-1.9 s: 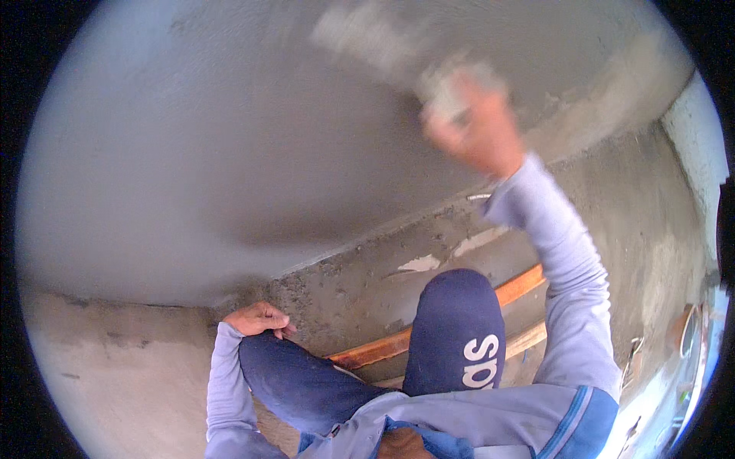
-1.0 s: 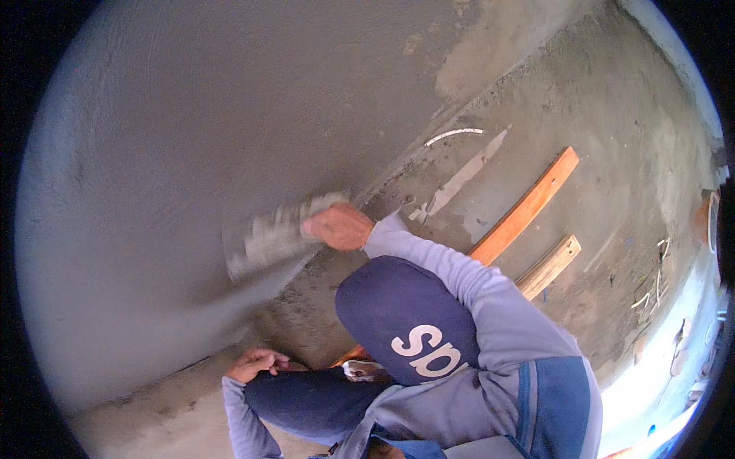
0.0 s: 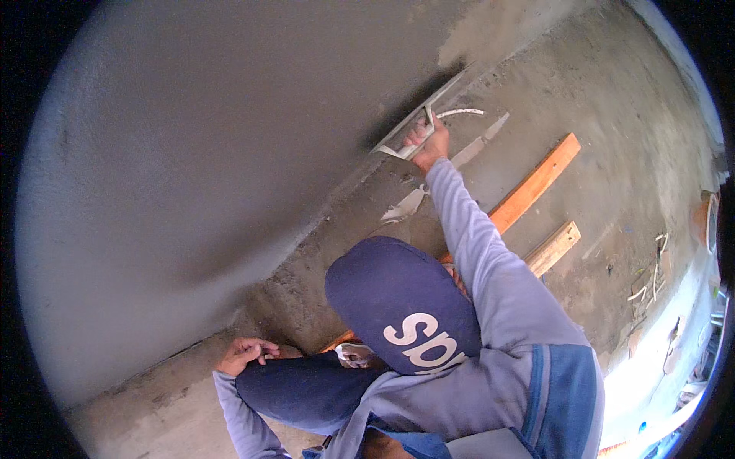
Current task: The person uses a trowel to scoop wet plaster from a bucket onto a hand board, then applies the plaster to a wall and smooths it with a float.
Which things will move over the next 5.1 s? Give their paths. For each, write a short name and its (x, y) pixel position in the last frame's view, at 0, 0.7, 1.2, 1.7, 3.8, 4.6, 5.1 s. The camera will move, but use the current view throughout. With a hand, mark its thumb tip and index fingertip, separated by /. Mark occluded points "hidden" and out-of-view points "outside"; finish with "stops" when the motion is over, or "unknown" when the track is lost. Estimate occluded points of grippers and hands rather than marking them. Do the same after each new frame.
rectangular plastering float: (418, 112) (404, 188) (346, 136) (366, 185) (52, 280) (142, 37) (507, 53)
left hand: (261, 347)/(275, 347) (265, 350)/(269, 342) (266, 362)/(261, 343) (270, 338)/(278, 327) (282, 339)/(268, 313) (279, 342)/(295, 322) (251, 327)/(269, 321)
right hand: (432, 113)/(423, 121) (404, 206)/(404, 191) (372, 148)/(371, 125) (397, 187)/(386, 171) (66, 279)/(49, 264) (203, 70)/(237, 23) (524, 51)/(512, 56)

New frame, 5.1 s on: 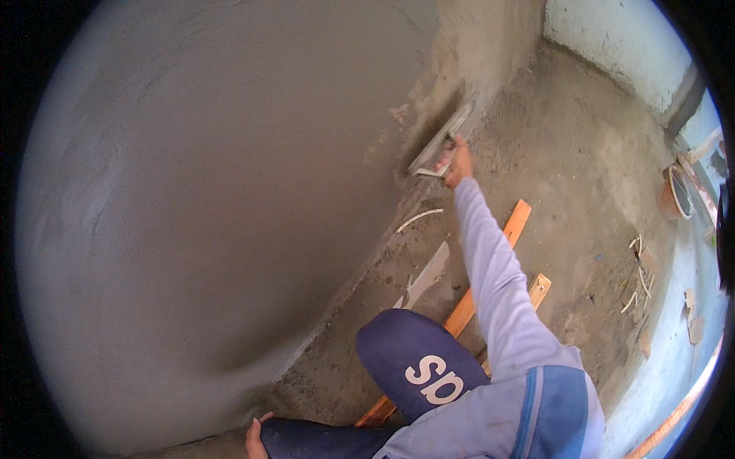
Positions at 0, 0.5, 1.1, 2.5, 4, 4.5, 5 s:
rectangular plastering float: (441, 138) (321, 200) (189, 396) outside outside outside outside
pointed trowel with wooden handle: (270, 442) (270, 442) (270, 442) (253, 434) (251, 444) (286, 440) (306, 448)
left hand: (255, 418)/(273, 414) (288, 422)/(284, 409) (266, 446)/(259, 413) outside outside outside outside
right hand: (454, 131)/(446, 139) (358, 215)/(359, 213) (245, 392)/(212, 383) (265, 423)/(250, 424) (254, 439)/(251, 431) (286, 433)/(284, 431) (299, 443)/(302, 437)

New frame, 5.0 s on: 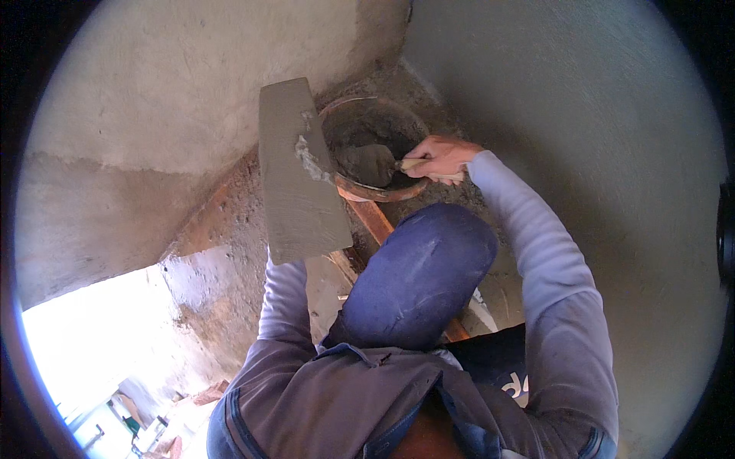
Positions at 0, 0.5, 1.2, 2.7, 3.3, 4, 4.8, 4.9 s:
rectangular plastering float: (299, 170) (317, 166) (349, 171) (507, 436) (565, 413) (523, 370) (527, 390) (533, 392)
pointed trowel with wooden handle: (384, 165) (439, 110) (446, 137) hidden (338, 271) hidden hidden hidden
left hand: (281, 165)/(303, 148) (297, 169)/(322, 147) (347, 168)/(378, 145) (488, 446)/(495, 423) (333, 270)/(324, 214) (355, 141)/(330, 166) (426, 202)/(384, 206) (432, 208)/(390, 213)
right hand: (413, 175)/(410, 169) (479, 179)/(474, 141) (480, 195)/(475, 165) (496, 441)/(502, 426) (548, 409)/(553, 418) (513, 378)/(518, 366) (519, 401)/(523, 388) (522, 401)/(523, 390)

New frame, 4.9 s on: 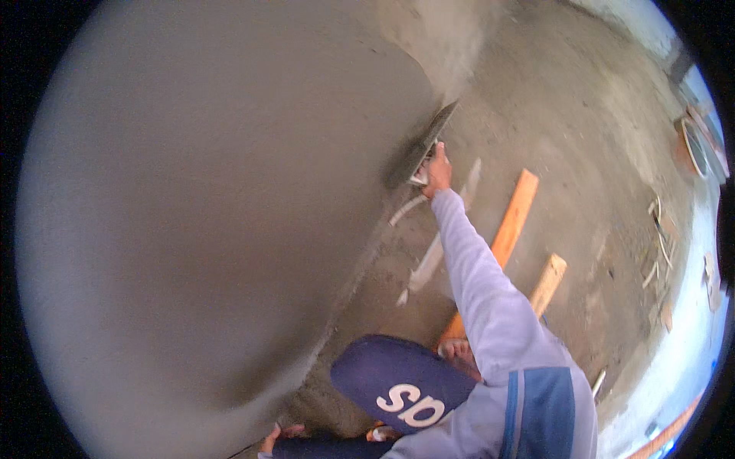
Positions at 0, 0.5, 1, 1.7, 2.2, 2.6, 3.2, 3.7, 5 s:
rectangular plastering float: (423, 145) (246, 80) (407, 189) (402, 194) (201, 261) (421, 157) (218, 280) (411, 52) (302, 63)
left hand: (273, 418)/(297, 422) (275, 395)/(299, 404) (275, 428)/(299, 435) (274, 428)/(299, 434) (272, 419)/(294, 427) (278, 440)/(301, 447) (271, 409)/(294, 417) (275, 398)/(298, 406) (276, 405)/(300, 411)
right hand: (441, 150)/(430, 157) (284, 98)/(302, 92) (422, 184)/(414, 191) (415, 191)/(403, 199) (267, 270)/(274, 253) (435, 155)/(426, 166) (263, 279)/(271, 259) (427, 50)/(418, 61) (334, 77)/(344, 80)

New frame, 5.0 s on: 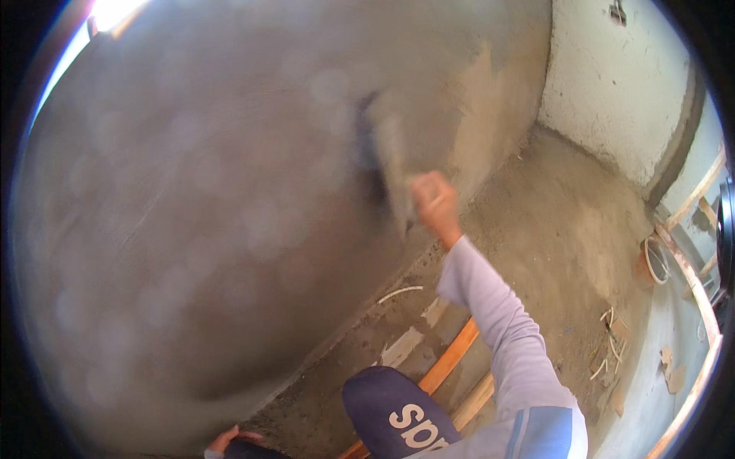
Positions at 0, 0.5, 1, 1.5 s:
rectangular plastering float: (393, 163) (246, 223) (365, 184) (390, 297)
left hand: (237, 420)/(257, 435) (234, 428)/(255, 442) (215, 445)/(239, 455) outside
right hand: (410, 182)/(412, 185) (294, 229)/(312, 216) (359, 213)/(366, 209) (404, 291)/(393, 302)

